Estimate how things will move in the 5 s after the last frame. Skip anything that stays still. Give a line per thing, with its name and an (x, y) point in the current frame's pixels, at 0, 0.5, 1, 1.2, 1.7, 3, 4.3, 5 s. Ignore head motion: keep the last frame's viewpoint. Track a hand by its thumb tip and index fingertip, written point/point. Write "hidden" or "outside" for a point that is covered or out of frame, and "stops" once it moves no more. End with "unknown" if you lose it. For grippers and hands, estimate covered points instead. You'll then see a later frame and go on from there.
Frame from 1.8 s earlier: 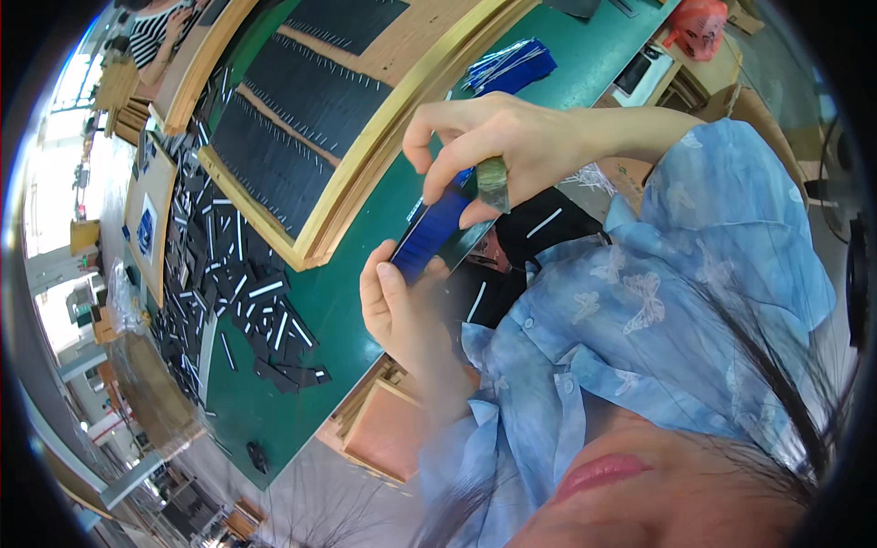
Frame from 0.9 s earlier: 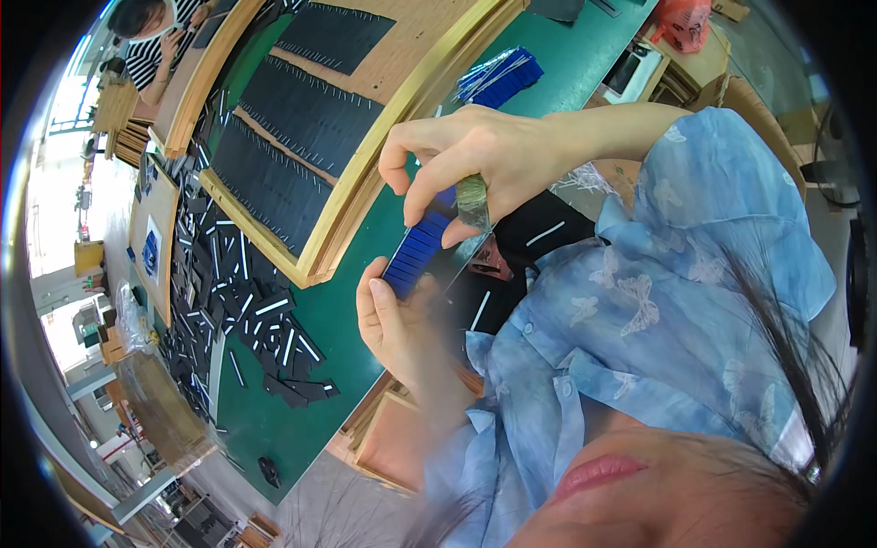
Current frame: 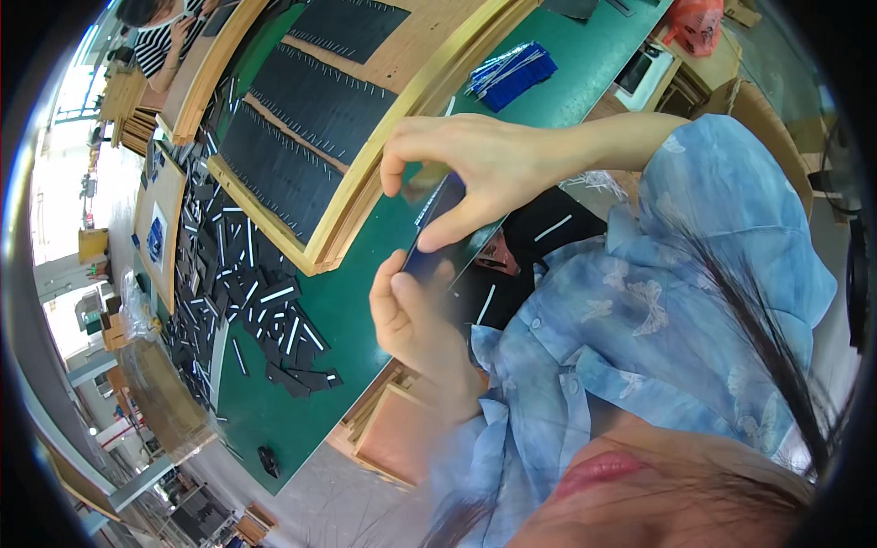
metal blade tool with green taped handle: (426, 179) (464, 122) (436, 82) (425, 68) (402, 39) (456, 230) hidden (392, 208)
black card with blue strip attached: (433, 226) (432, 216) (381, 35) (373, 36) hidden (302, 94) (373, 47) hidden
black card: hidden hidden hidden hidden hidden (300, 399) (407, 272) (415, 243)
left hand: (390, 281)/(396, 258) (394, 259)/(391, 249) (379, 246)/(400, 208) (388, 259)/(393, 227) (424, 271)/(432, 249) (297, 386)/(288, 401) (378, 311)/(370, 284) (379, 267)/(378, 240)
right hand: (431, 237)/(409, 187) (446, 192)/(441, 181) (413, 35)/(391, 20) (404, 32)/(383, 24) (410, 86)/(389, 74) (465, 290)/(403, 268) (397, 41)/(377, 31) (401, 218)/(375, 189)

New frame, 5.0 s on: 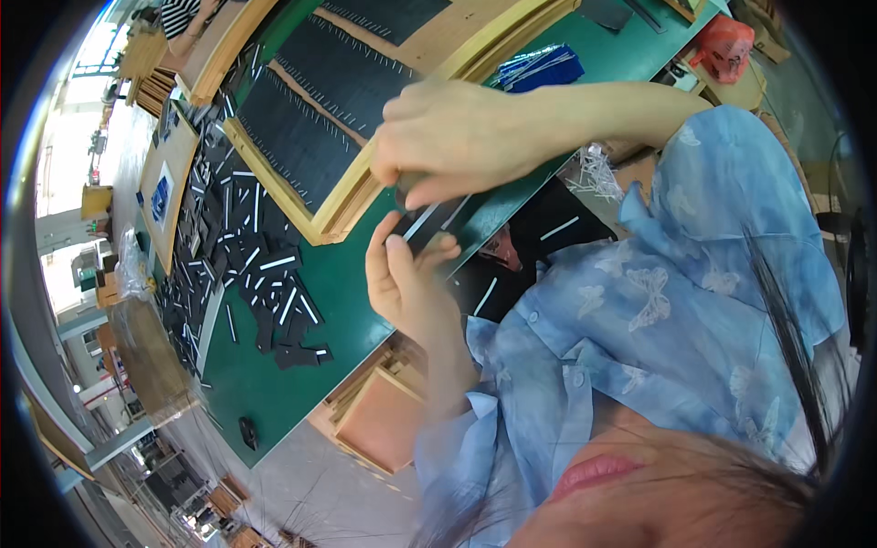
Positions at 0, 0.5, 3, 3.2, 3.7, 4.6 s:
metal blade tool with green taped handle: (408, 184) (546, 233) (522, 180) (510, 179) (507, 185) (473, 129)
black card: (426, 222) (368, 260) (452, 222) (446, 228) (440, 229) (455, 227)
shiny blue strip: (463, 189) (463, 189) (460, 221) (448, 233) (440, 235) (454, 230)
left hand: (387, 241)/(389, 215) (340, 298)/(338, 271) (390, 253)/(418, 225) (396, 255)/(410, 235) (389, 251)/(407, 229) (400, 254)/(411, 234)
right hand: (416, 194)/(394, 163) (535, 235)/(517, 230) (503, 201)/(468, 177) (494, 218)/(466, 195) (494, 223)/(466, 196) (462, 207)/(438, 156)

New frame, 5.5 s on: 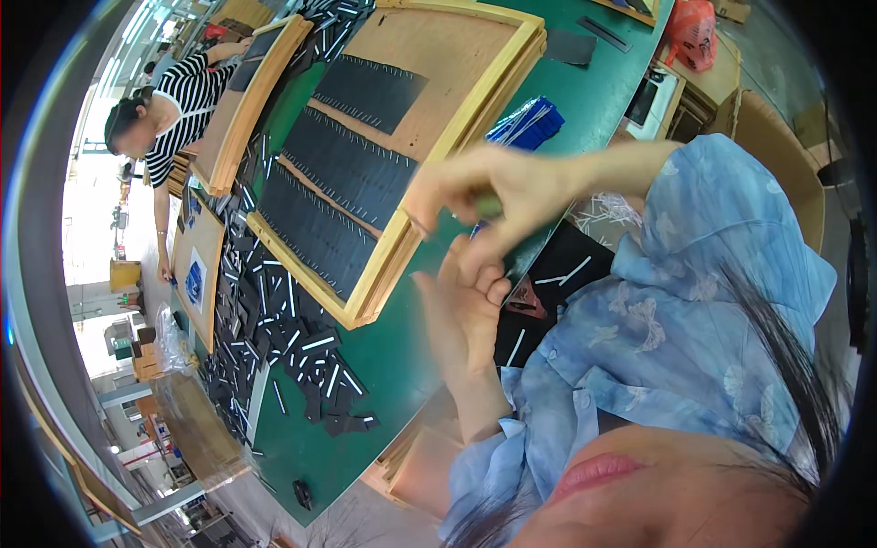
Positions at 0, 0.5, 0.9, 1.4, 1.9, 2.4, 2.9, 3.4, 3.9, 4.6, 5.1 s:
metal blade tool with green taped handle: (485, 204) (486, 220) (486, 232) (540, 295) (532, 312) (513, 331) (503, 319) (491, 255) (408, 312) (451, 255) (477, 219)
black card: (418, 163) (399, 115) (403, 110) (403, 110) (403, 110) (403, 110) (403, 110) (403, 110) hidden hidden hidden
black card: hidden hidden hidden (312, 361) (312, 361) (312, 361) (312, 361) (317, 351) (374, 370) (447, 314) (439, 317)
left hand: (420, 279)/(448, 245) (426, 309)/(436, 279) (470, 332)/(513, 317) (475, 369)/(540, 365) (458, 401)/(539, 393) (442, 419)/(514, 332) (431, 406)/(510, 361) (330, 346)/(294, 368) (369, 365)/(356, 360) (415, 328)/(418, 306) (409, 336)/(412, 320)
right hand: (463, 254)/(420, 222) (419, 101)/(399, 93) (497, 276)/(465, 264) (541, 350)/(495, 328) (539, 366)/(481, 349) (517, 379)/(455, 364) (515, 367)/(454, 350) (484, 306)/(456, 293) (407, 338)/(389, 322) (463, 301)/(452, 295) (499, 313)/(486, 300)

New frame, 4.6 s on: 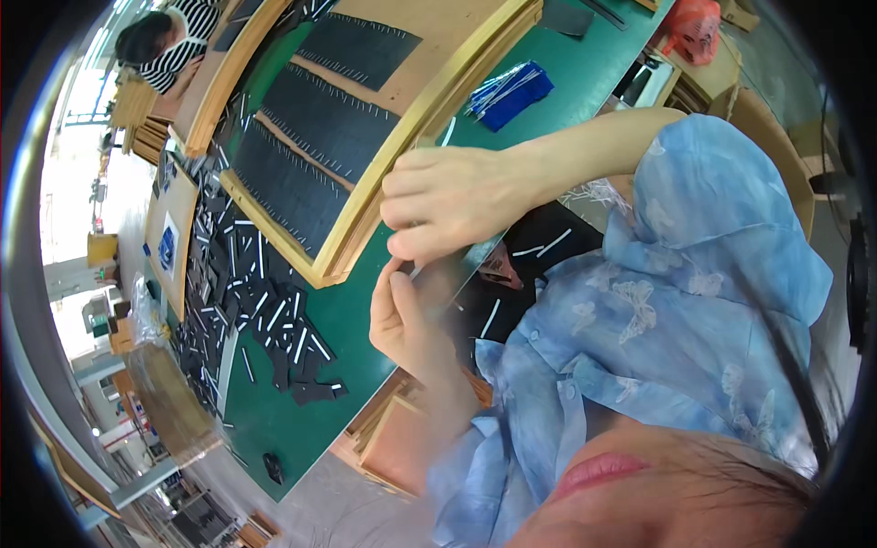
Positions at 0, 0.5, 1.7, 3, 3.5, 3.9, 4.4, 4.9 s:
metal blade tool with green taped handle: (435, 207) (466, 174) (503, 204) (491, 209) (491, 213) (432, 206) hidden hidden
black card: (428, 269) (418, 273) (434, 252) (435, 254) (435, 258) (436, 256) (441, 239) (390, 70)
left hand: (392, 283)/(397, 261) (385, 293)/(390, 277) (368, 308)/(406, 264) (393, 281)/(405, 261) (391, 285)/(403, 265) (399, 292)/(402, 272) (384, 280)/(383, 271) (413, 245)/(437, 213)
right hand: (444, 257)/(434, 248) (481, 274)/(468, 258) (483, 221)/(456, 212) (480, 248)/(452, 227) (479, 255)/(449, 233) (435, 242)/(411, 196) (453, 204)/(448, 197) (429, 67)/(412, 53)

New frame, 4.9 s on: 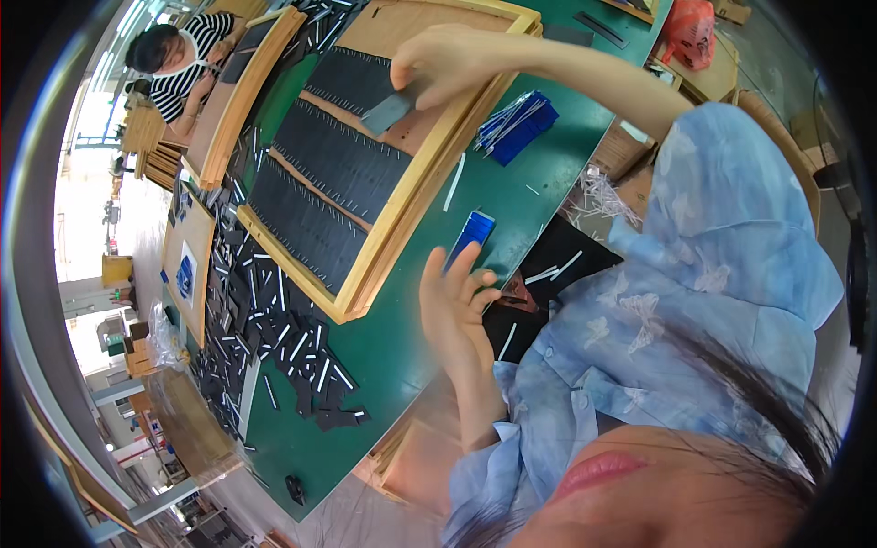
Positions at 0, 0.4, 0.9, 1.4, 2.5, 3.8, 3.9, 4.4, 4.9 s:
metal blade tool with green taped handle: hidden hidden hidden (474, 283) (392, 342) (525, 243) (523, 236) (513, 240) (513, 243)
black card: hidden hidden hidden (314, 386) (396, 365) (427, 298) (446, 279) (446, 290) (461, 287)
shiny blue strip: (471, 240) (471, 240) (471, 240) hidden hidden (468, 283) (466, 281) (458, 288) (465, 286)
left hand: (423, 284)/(444, 249) (429, 303)/(426, 278) (343, 387)/(336, 386) (340, 394)/(325, 391) (380, 379)/(375, 359) (373, 357)/(398, 318) (383, 341)/(415, 298) (384, 352)/(422, 302) (421, 319)/(426, 301)
right hand: (426, 105)/(408, 91) (425, 88)/(405, 82) (422, 106)/(403, 93) (451, 299)/(444, 286) (413, 358)/(389, 342) (500, 246)/(476, 247) (500, 250)/(467, 250) (497, 257)/(456, 252) (494, 275)/(465, 263)

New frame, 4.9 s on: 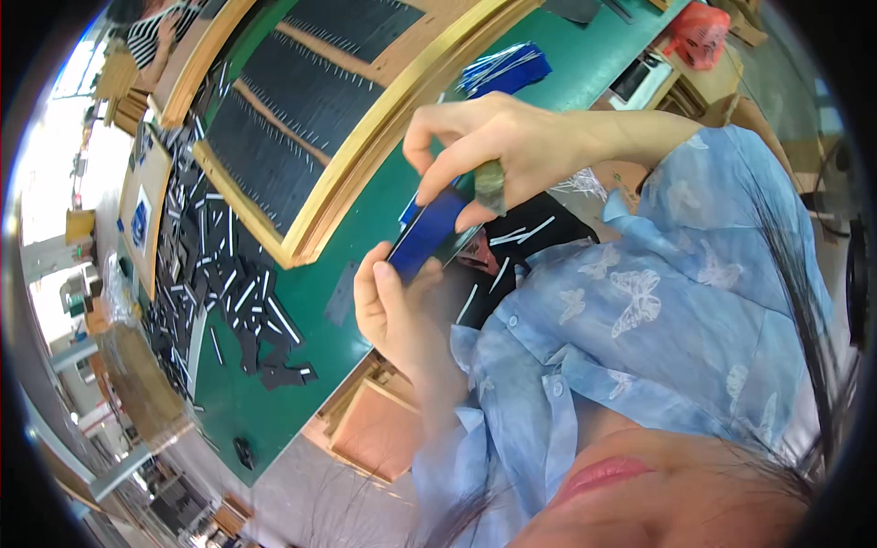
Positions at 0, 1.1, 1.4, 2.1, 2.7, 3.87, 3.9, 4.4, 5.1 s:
metal blade tool with green taped handle: (489, 188) (473, 205) (466, 208) (439, 168) (450, 151) hidden hidden (449, 220) (481, 215)
black card: (423, 234) (412, 245) (407, 250) (417, 241) (417, 235) hidden hidden hidden hidden
black card: (341, 293) (341, 293) (341, 293) (341, 293) hidden (346, 284) (346, 287) (354, 299) (391, 278)
shiny blue strip: (428, 236) (416, 245) (410, 250) (418, 243) (418, 233) hidden hidden hidden hidden
left hand: (375, 270)/(381, 249) (361, 272)/(375, 250) (361, 273)/(374, 251) (365, 274)/(374, 252) (356, 266)/(358, 255) (336, 308)/(318, 301) (336, 311)/(319, 305) (361, 314)/(341, 318) (351, 288)/(358, 258)
right hand: (463, 223)/(431, 205) (460, 234)/(433, 209) (458, 234)/(428, 210) (441, 227)/(401, 179) (433, 197)/(422, 189) (400, 47)/(379, 31) (399, 63)/(376, 47) (433, 225)/(421, 222) (387, 264)/(364, 239)

